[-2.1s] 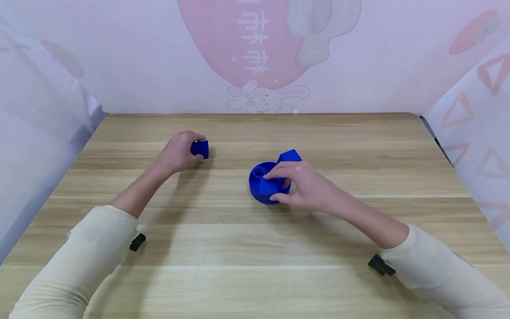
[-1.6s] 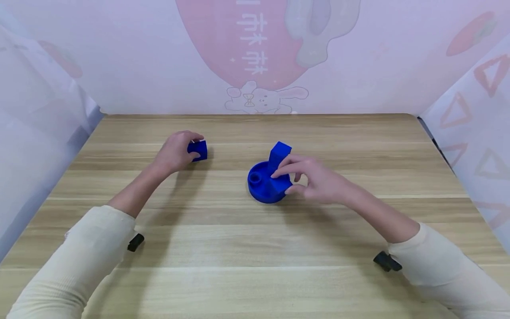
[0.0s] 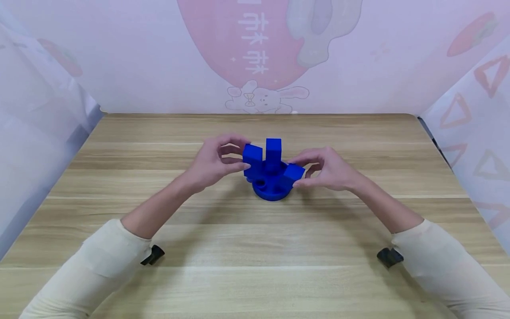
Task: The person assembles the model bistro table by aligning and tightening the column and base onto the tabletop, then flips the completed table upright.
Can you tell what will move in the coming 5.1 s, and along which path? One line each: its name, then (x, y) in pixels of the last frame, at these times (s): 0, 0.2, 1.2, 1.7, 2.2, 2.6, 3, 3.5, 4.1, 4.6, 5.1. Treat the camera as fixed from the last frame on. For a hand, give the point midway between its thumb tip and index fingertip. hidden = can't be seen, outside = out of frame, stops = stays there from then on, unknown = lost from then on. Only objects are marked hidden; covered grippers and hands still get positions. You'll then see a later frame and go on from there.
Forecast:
blue screw-in table leg: (253, 162) (255, 164) (256, 168) (255, 167) (257, 170) (257, 169) (260, 169) (262, 172) (267, 173) (267, 172) (255, 176)
left hand: (241, 156) (243, 158) (246, 163) (246, 163) (251, 162) (248, 165) (252, 167) (253, 169) (258, 168) (259, 171) (249, 174)

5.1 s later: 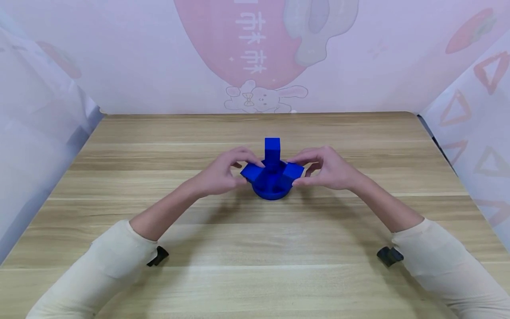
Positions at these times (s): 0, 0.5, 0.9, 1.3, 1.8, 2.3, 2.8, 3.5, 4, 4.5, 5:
left hand: (248, 174) (246, 173) (246, 169) (246, 166) (247, 162) (250, 160) (256, 164) (256, 176) (248, 174) stops

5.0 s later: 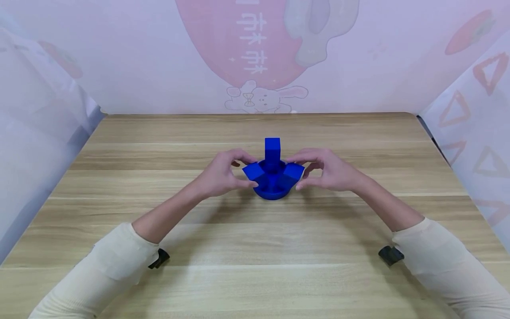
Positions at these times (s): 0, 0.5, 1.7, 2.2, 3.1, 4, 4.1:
round blue tabletop with two attached legs: (273, 179) (273, 179) (272, 179) (273, 179) (273, 180) (273, 173) (273, 169)
blue screw-in table leg: (256, 175) (256, 176) (255, 175) (255, 175) (255, 175) (252, 165) (251, 160)

